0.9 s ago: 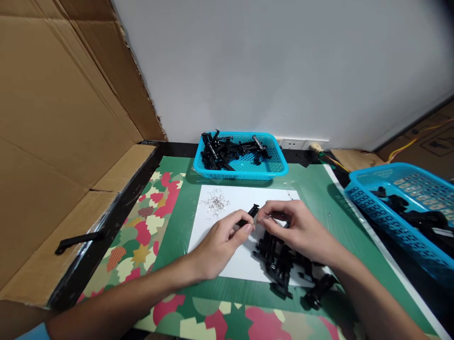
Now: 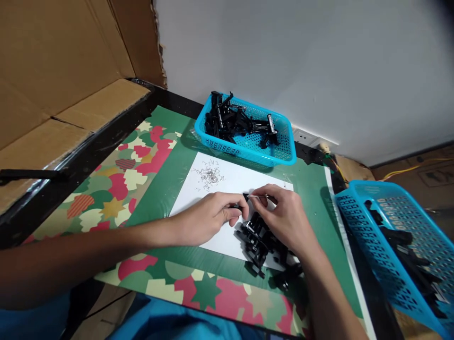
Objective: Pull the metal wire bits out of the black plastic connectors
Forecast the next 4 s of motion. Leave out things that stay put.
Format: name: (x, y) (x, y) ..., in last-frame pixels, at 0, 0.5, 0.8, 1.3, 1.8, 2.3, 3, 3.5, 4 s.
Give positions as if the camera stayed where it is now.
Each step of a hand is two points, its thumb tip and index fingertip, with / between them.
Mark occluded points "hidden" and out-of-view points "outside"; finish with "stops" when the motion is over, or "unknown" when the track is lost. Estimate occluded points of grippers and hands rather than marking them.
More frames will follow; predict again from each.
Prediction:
thin metal pin: (253, 195) (252, 198) (252, 199) (251, 203) (252, 200) (249, 204) (253, 195) (254, 190) (254, 190)
right hand: (253, 197)/(249, 198) (255, 198)/(250, 203) (256, 199)/(250, 203) (254, 198)/(248, 206) (256, 199)/(246, 204) (255, 200)/(248, 206) (260, 195)/(249, 195) (262, 181)/(256, 191) (257, 182)/(252, 193)

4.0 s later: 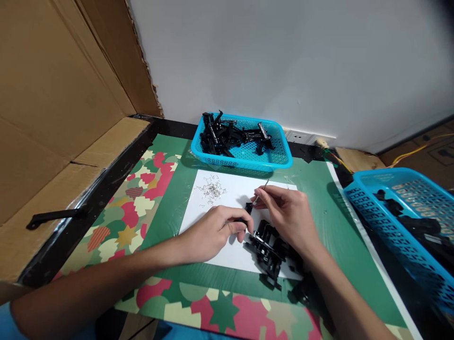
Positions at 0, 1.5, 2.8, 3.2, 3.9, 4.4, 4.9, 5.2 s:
thin metal pin: (256, 198) (259, 189) (253, 202) (255, 208) (253, 210) (261, 194) (254, 202) (254, 204)
right hand: (257, 191)/(255, 202) (254, 193)/(253, 203) (256, 204)/(260, 215) (259, 206)/(260, 220) (258, 207)/(262, 221) (264, 196)/(257, 199) (255, 203)/(254, 209) (259, 207)/(254, 208)

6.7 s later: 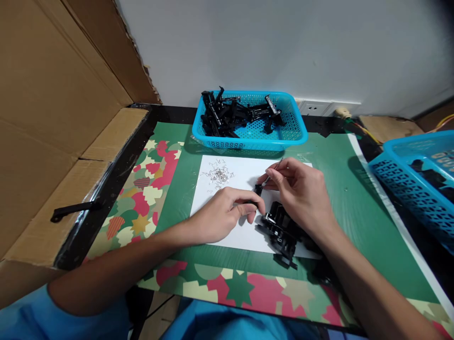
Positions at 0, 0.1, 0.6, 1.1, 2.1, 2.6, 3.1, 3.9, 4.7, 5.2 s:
black plastic connector: (257, 191) (257, 191) (258, 192) (265, 191) (271, 118) stops
black plastic connector: hidden hidden hidden hidden hidden (254, 219) (251, 220) (248, 214) (233, 173) (233, 174)
thin metal pin: (265, 181) (265, 181) (266, 184) hidden hidden hidden hidden (237, 168) (256, 166) (253, 168)
left hand: (254, 210)/(264, 216) (253, 210)/(263, 216) (259, 205)/(262, 213) (266, 200)/(264, 212) (258, 218)/(262, 206) (236, 169)/(249, 177) (257, 202)/(237, 221) (258, 203)/(239, 223) (245, 183)/(244, 183) (242, 180)/(243, 187)
right hand: (266, 170)/(270, 178) (266, 170)/(270, 178) (264, 174)/(270, 182) (290, 163)/(277, 165) (274, 126)/(270, 119) (252, 137)/(258, 140) (247, 171)/(246, 173) (237, 172)/(236, 175) (246, 174)/(253, 180) (243, 176)/(248, 182)

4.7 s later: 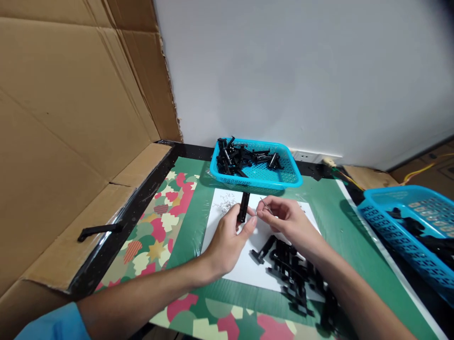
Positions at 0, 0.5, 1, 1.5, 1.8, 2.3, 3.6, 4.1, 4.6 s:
black plastic connector: (243, 208) (243, 208) (249, 214) (255, 222) (256, 229) (257, 231) stops
thin metal pin: (263, 203) (261, 205) (267, 212) (275, 211) (271, 214) (268, 218) (264, 221) (286, 197) (276, 206)
left hand: (255, 217)/(253, 217) (252, 214)/(252, 221) (259, 222)/(256, 228) (267, 227)/(253, 243) (268, 239)/(248, 247) (268, 243)/(250, 245) (268, 244)/(245, 242) (267, 248)/(244, 242) (268, 250)/(245, 242)
right hand: (256, 210)/(261, 215) (254, 211)/(257, 216) (259, 217)/(264, 225) (270, 213)/(272, 219) (267, 219)/(268, 225) (266, 222)/(266, 226) (269, 223)/(261, 223) (281, 202)/(281, 205) (271, 204)/(278, 203)

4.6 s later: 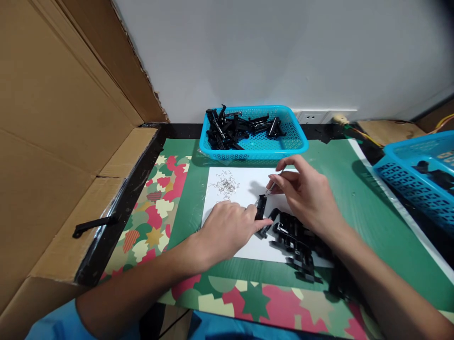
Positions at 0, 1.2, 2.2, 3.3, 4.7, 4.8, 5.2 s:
black plastic connector: (260, 208) (265, 207) (267, 128) hidden hidden hidden hidden
black plastic connector: hidden hidden hidden (271, 227) (261, 203) (263, 205) (260, 201)
left hand: (270, 224)/(247, 218) (270, 220)/(254, 216) (262, 210)/(263, 204) (277, 235)/(284, 226) (255, 207)/(269, 201) (256, 206)/(270, 204) (256, 205)/(266, 200)
right hand: (272, 175)/(279, 174) (299, 158)/(296, 149) (270, 130)/(279, 136) (240, 184)/(240, 183) (284, 181)/(282, 176) (284, 181)/(284, 181) (281, 184)/(279, 183)

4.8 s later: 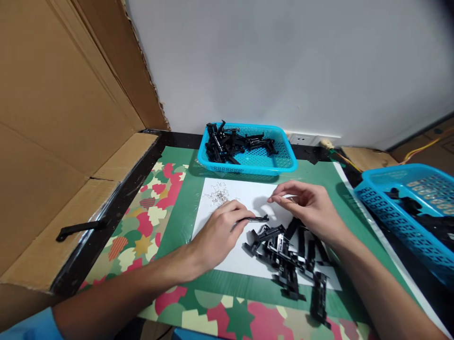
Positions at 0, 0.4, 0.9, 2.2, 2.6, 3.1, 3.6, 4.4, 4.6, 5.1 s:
thin metal pin: (274, 197) (270, 200) (256, 188) (260, 194) (268, 201) (262, 204) (263, 204) (266, 205) (266, 198) (282, 194)
left hand: (247, 220)/(260, 219) (247, 218)/(256, 214) (244, 226)/(261, 226) (244, 229)/(260, 223) (256, 232)/(262, 222) (257, 231)/(263, 222) (256, 230)/(261, 218) (255, 228)/(263, 222) stops
right hand: (274, 198)/(274, 197) (271, 200)/(269, 199) (254, 191)/(251, 192) (253, 199)/(255, 201) (263, 207)/(264, 212) (260, 204)/(259, 207) (260, 207)/(262, 210) (263, 207)/(263, 210) (266, 201)/(261, 203) (278, 194)/(281, 197)

